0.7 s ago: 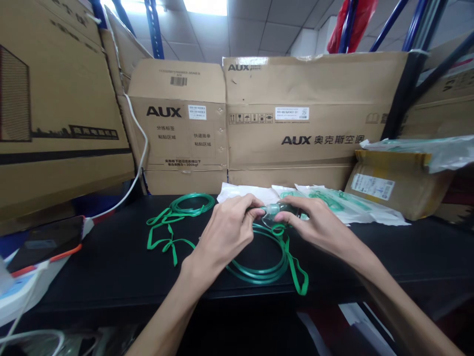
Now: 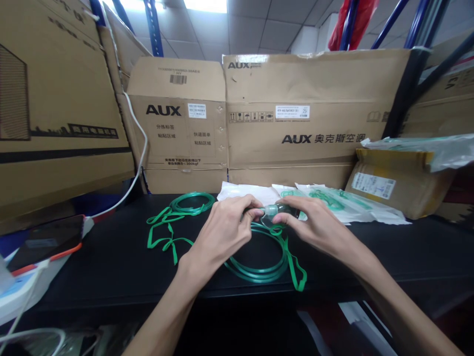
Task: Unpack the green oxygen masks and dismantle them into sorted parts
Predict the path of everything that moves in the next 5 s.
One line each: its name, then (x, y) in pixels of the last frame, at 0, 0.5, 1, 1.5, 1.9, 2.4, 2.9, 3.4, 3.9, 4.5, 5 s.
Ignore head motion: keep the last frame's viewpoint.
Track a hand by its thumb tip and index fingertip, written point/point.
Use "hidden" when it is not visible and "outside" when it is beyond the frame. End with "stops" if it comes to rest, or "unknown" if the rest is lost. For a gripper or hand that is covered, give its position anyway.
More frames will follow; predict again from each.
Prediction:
clear green oxygen mask with strap: (277, 213) (276, 213) (274, 219) (272, 219) (272, 218) (274, 217) (278, 215) (278, 215) (280, 213) (278, 214) (270, 199)
left hand: (252, 211)/(263, 214) (253, 212)/(263, 213) (256, 227)/(260, 232) (256, 230)/(254, 249) (257, 224)/(259, 240) (256, 224)/(259, 239) (262, 219)/(265, 230) (258, 214)/(259, 218) (253, 210)/(260, 216) (255, 214)/(261, 219) (253, 201)/(258, 203)
right hand: (272, 216)/(273, 216) (271, 217)/(271, 213) (268, 232)/(264, 216) (271, 227)/(258, 211) (273, 224)/(264, 210) (271, 225)/(265, 213) (270, 224)/(266, 212) (270, 217)/(272, 220) (272, 213)/(274, 218) (270, 221)/(270, 216) (276, 210)/(283, 201)

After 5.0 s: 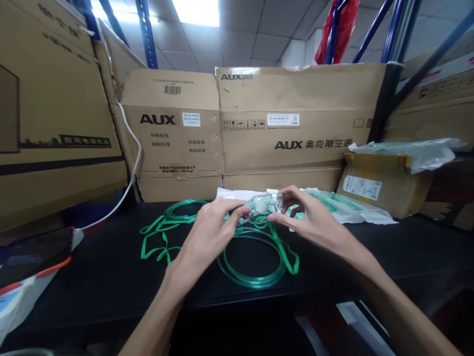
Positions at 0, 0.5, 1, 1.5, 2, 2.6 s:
clear green oxygen mask with strap: (264, 205) (247, 197) (234, 194) (272, 252) (283, 266) (287, 257)
coiled green oxygen tubing: (252, 258) (251, 257) (248, 259) (253, 257) (250, 257) (262, 263)
left hand: (247, 208)/(252, 209) (232, 199)/(236, 200) (222, 195)/(226, 202) (254, 266)/(251, 259) (231, 244)/(230, 235) (223, 247)/(250, 242)
right hand: (269, 215)/(276, 206) (277, 211)/(278, 223) (308, 203)/(314, 206) (298, 226)/(295, 229) (268, 205)/(264, 213) (246, 230)/(240, 239)

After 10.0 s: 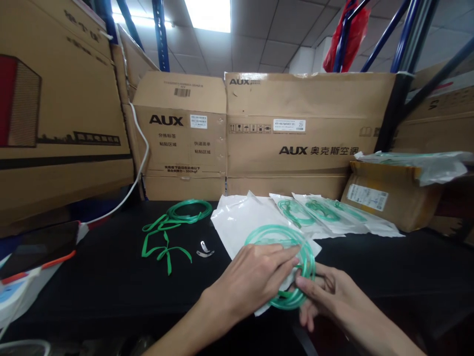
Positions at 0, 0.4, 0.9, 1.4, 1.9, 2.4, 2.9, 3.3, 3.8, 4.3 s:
clear green oxygen mask with strap: (290, 295) (270, 258) (263, 249) (255, 248) (253, 249) (255, 249) (262, 252) (267, 253) (308, 196) (340, 203)
coiled green oxygen tubing: (278, 266) (270, 253) (267, 255) (263, 252) (260, 250) (260, 248) (262, 249) (269, 254) (306, 195) (340, 202)
white and clear packaging pouch: (259, 240) (262, 246) (264, 254) (264, 258) (265, 262) (270, 264) (274, 266) (278, 260) (314, 199) (344, 205)
left hand: (296, 261)/(306, 249) (299, 267)/(307, 249) (300, 258)/(313, 253) (304, 263)/(318, 271) (308, 266)/(324, 281) (313, 276)/(333, 280) (316, 341)/(320, 294) (312, 302)/(314, 308) unknown
right hand: (297, 274)/(282, 274) (299, 262)/(281, 248) (309, 287)/(295, 266) (284, 278)/(272, 279) (285, 285)/(272, 289) (283, 277)/(265, 263) (338, 290)/(319, 277) (321, 310)/(286, 264) (345, 205)/(328, 189) (345, 213)/(341, 204)

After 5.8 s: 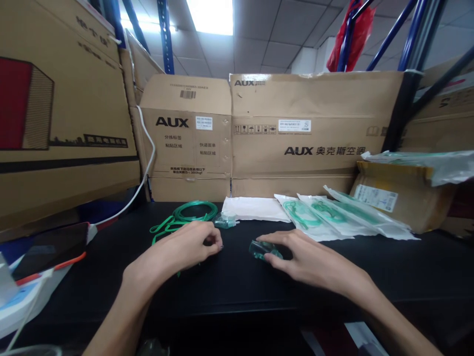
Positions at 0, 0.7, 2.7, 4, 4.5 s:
clear green oxygen mask without strap: (265, 250) (265, 245) (261, 240) (255, 236) (256, 238)
curved metal nose clip: (210, 241) (250, 225) (248, 234) (254, 217) (258, 219)
left hand: (221, 246)/(220, 252) (257, 225)/(258, 226) (246, 230)/(245, 236) (257, 220)/(250, 232) (256, 216)/(250, 238)
right hand: (269, 258)/(257, 240) (264, 253)/(254, 239) (254, 234)/(250, 230) (256, 223)/(254, 220) (266, 227)/(269, 228)

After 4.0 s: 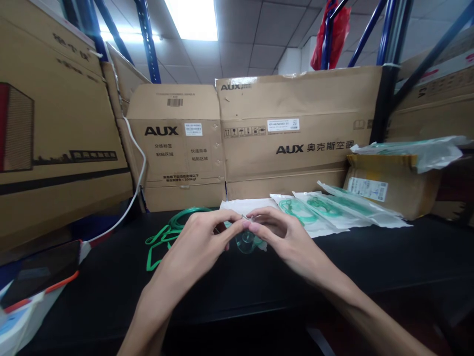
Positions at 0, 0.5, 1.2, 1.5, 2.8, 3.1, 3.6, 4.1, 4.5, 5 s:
clear green oxygen mask without strap: (247, 238) (247, 241) (249, 234) (250, 232) (265, 256) (264, 257) (261, 256) (259, 262) (262, 261) (264, 259)
curved metal nose clip: (246, 220) (248, 221) (251, 221) (252, 219) (262, 245) (262, 249) (262, 250) (261, 258) (262, 254) (263, 252)
left hand: (249, 222)/(244, 235) (247, 219)/(243, 241) (250, 232)/(245, 241) (252, 231)/(253, 229) (260, 245)/(261, 246) (257, 249)/(262, 248) (256, 255)/(262, 257) (252, 261)/(260, 263) (256, 255)/(257, 254) (260, 257)/(264, 255)
right hand: (247, 226)/(247, 222) (256, 229)/(260, 229) (256, 227)/(260, 222) (256, 228)/(255, 215) (264, 252)/(262, 246) (262, 253)/(263, 251) (260, 254)/(262, 258) (261, 266)/(264, 268) (260, 263)/(257, 255) (263, 260)/(265, 259)

